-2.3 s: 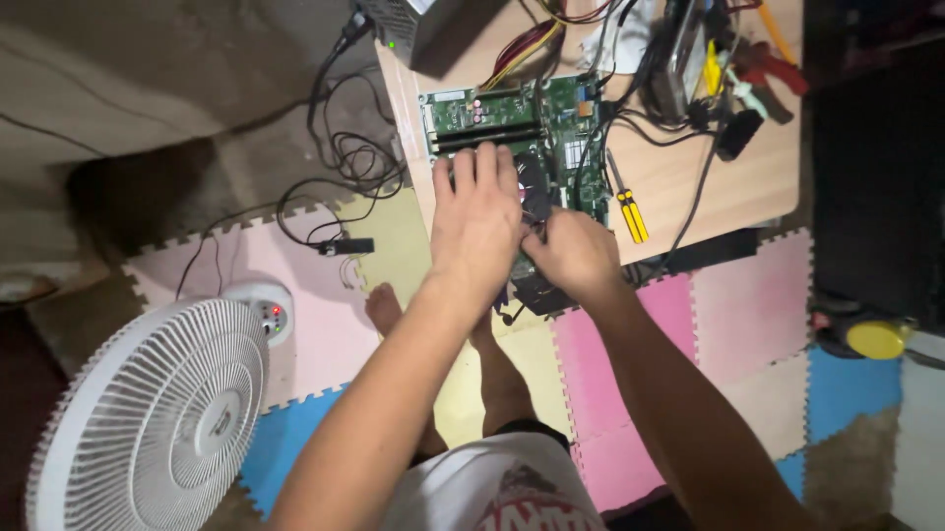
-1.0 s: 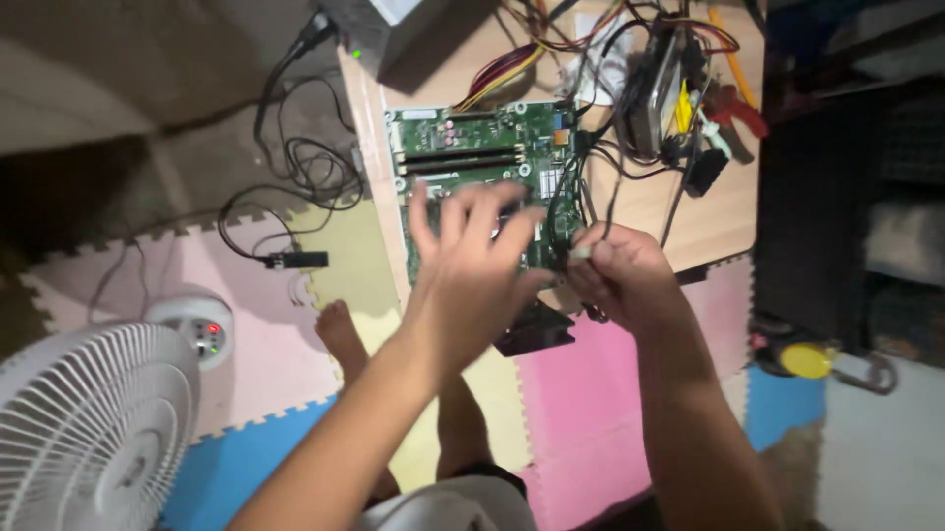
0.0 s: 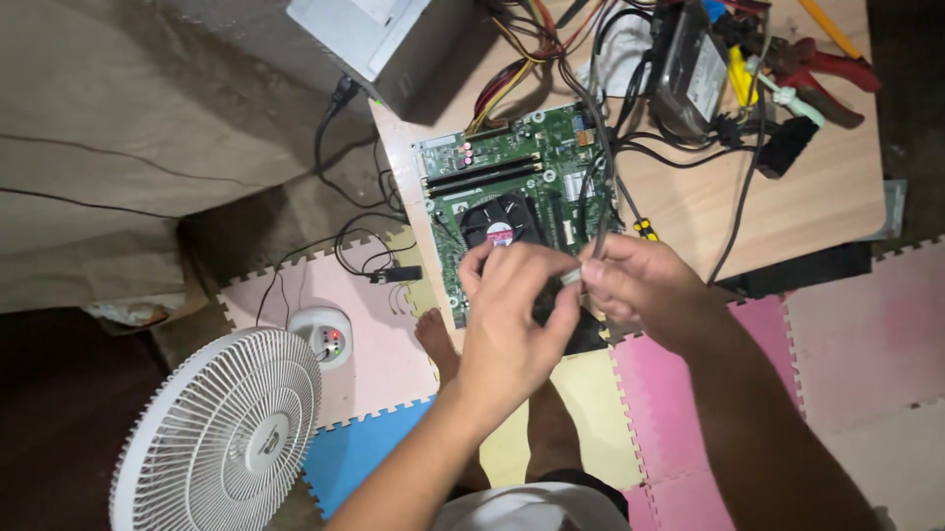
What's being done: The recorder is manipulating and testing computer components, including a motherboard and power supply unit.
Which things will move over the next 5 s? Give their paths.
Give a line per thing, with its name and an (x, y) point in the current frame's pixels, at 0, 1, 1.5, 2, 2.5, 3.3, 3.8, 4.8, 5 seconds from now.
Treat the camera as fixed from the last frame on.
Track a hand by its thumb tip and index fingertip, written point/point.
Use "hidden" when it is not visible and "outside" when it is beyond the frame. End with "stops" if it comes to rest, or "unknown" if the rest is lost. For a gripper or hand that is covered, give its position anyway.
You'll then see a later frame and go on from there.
sleeved power cable with white connector: (573, 276) (529, 285) (516, 290) (518, 292) (523, 287) (560, 261) (529, 286) stops
left hand: (573, 289)/(569, 268) (495, 286)/(474, 217) (483, 269)/(473, 215) (476, 264)/(473, 216) (474, 265)/(467, 220) (469, 259)/(462, 212) stops
right hand: (597, 264)/(588, 270) (549, 279)/(575, 292) (549, 279)/(572, 292) (551, 282)/(567, 291) (559, 280)/(572, 284) (595, 249)/(597, 241) (560, 289)/(568, 272) (559, 282)/(572, 284) (566, 279)/(570, 282)

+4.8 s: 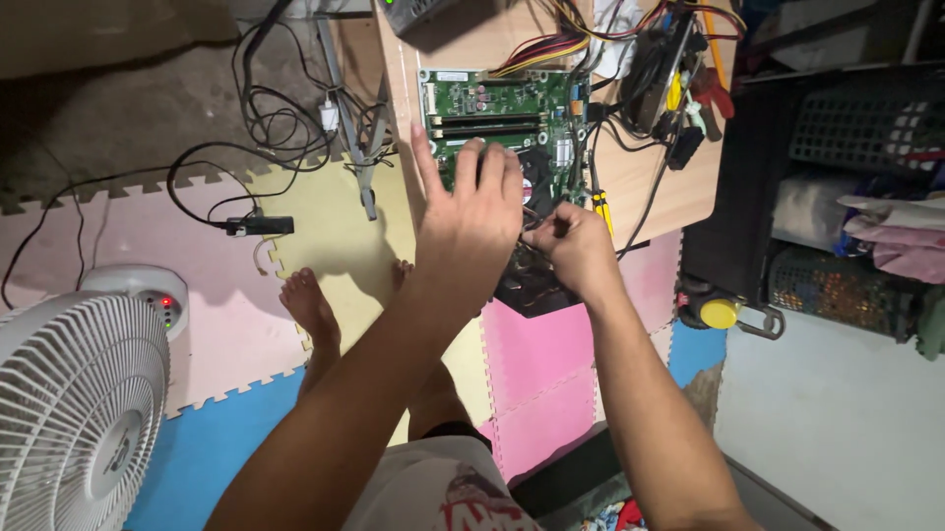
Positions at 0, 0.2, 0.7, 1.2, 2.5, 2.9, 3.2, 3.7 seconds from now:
sleeved power cable with white connector: (529, 233) (532, 233) (531, 232) (555, 203) stops
small black power switch on a black wire: (666, 131) (666, 131) (666, 131) (666, 131) (687, 123) (682, 125) stops
left hand: (508, 198)/(500, 153) (502, 199)/(498, 152) (505, 192)/(498, 153) (505, 210)/(506, 152) (498, 216)/(507, 144) stops
right hand: (530, 234)/(543, 237) (535, 232)/(541, 235) (541, 229)/(545, 230) (599, 206)/(601, 206) (680, 137)/(691, 124) (677, 137)/(687, 122) (674, 138)/(683, 125) (673, 146)/(688, 128)

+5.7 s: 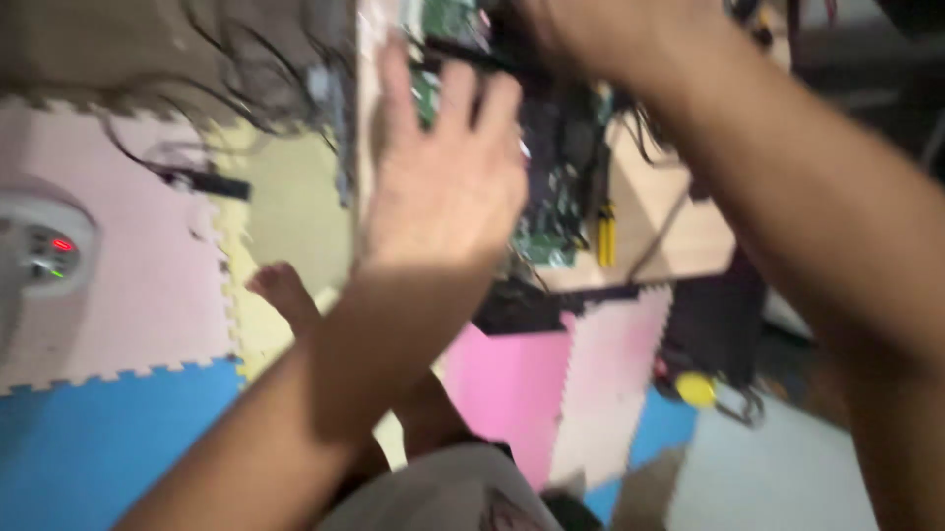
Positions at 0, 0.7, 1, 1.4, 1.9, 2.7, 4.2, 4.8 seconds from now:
left hand: (490, 178)/(483, 144) (483, 173)/(479, 146) (490, 173)/(485, 148) (480, 175)/(479, 151) (491, 179)/(488, 143) (491, 191)/(480, 135) outside outside

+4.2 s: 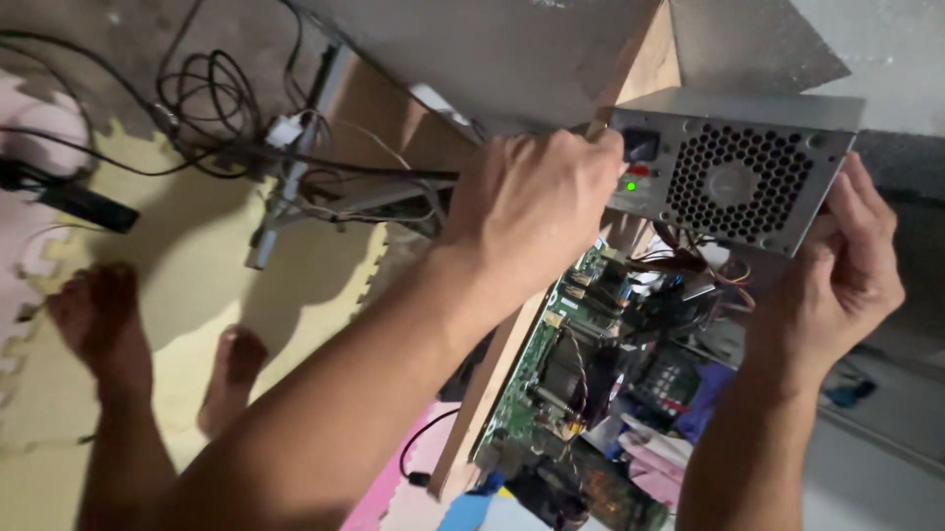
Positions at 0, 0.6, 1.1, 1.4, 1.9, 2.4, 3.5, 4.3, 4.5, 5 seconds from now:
sleeved power cable with white connector: hidden hidden (587, 451) (581, 423) (585, 417) (570, 414) (578, 418) (627, 470) (689, 523) (605, 452)
left hand: (583, 153)/(589, 166) (628, 251)/(653, 193) (613, 434)/(653, 377) (618, 419)/(650, 368) (608, 409)/(641, 357) (601, 417)/(642, 360) (587, 409)/(624, 351) (635, 476)/(664, 436) outside/(689, 499) (613, 477)/(627, 458)
right hand: (827, 213)/(833, 174) (806, 231)/(822, 174) (573, 435)/(575, 433) (548, 404)/(551, 409) (543, 399)/(553, 415) (536, 397)/(547, 403) (557, 400)/(559, 410) (608, 447)/(593, 440) (627, 462)/(606, 452) (579, 432)/(583, 440)

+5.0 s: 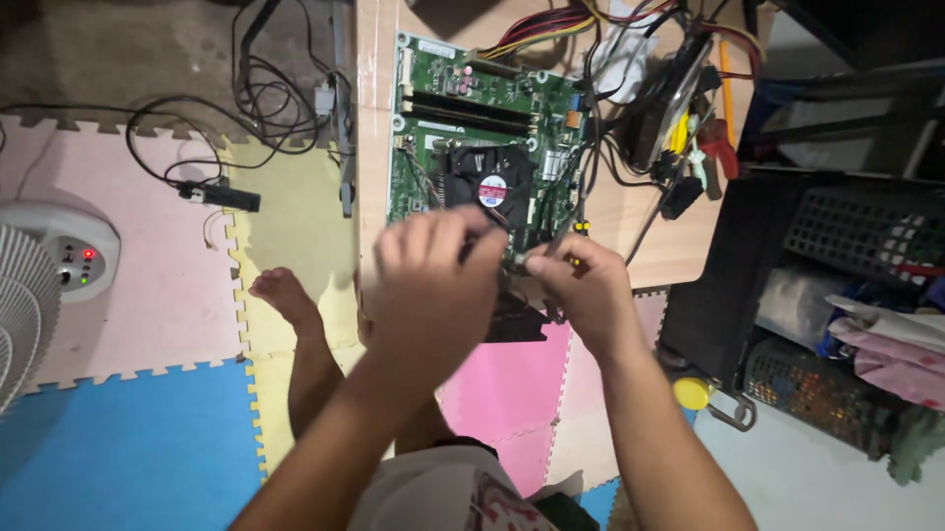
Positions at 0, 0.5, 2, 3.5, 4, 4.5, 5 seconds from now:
sleeved power cable with white connector: (523, 260) (504, 246) (496, 243) (508, 224) stops
small black power switch on a black wire: hidden hidden hidden (669, 175) (668, 166) (692, 168) (722, 161)
left hand: (492, 264)/(500, 241) (452, 233)/(459, 184) (454, 234)/(460, 189) (462, 231)/(468, 192) (468, 228)/(480, 187) stops
right hand: (532, 265)/(540, 272) (500, 246)/(519, 262) (517, 273)/(496, 245) (645, 214)/(653, 199) (652, 182)/(679, 148) (674, 181)/(705, 153) (702, 174)/(735, 150)

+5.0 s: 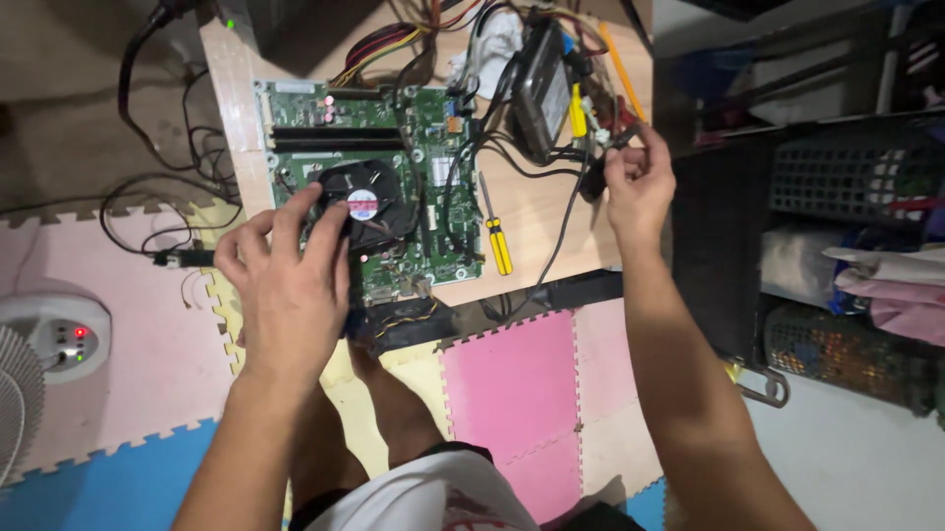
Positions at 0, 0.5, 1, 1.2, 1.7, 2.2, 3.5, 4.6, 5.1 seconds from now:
small black power switch on a black wire: (623, 137) (634, 98) (629, 126) (591, 138) (573, 145) hidden hidden hidden hidden
short thin jumper wire: (185, 289) (185, 289) (185, 289) (185, 289) (185, 289) (185, 289) (185, 289) hidden (240, 225)
left hand: (343, 247)/(340, 208) (346, 255)/(348, 210) (348, 257)/(348, 207) (349, 259)/(345, 209) (307, 280)/(298, 229) (160, 400)/(155, 379) (146, 301)/(149, 293) (222, 274)/(220, 254) (205, 279)/(195, 255)
right hand: (611, 153)/(638, 124) (617, 119)/(647, 88) (607, 143)/(638, 119) (575, 152)/(603, 129) (571, 216)/(589, 193) (113, 413)/(110, 402) (258, 318)/(257, 307) (236, 265)/(232, 258) (240, 247)/(246, 220)

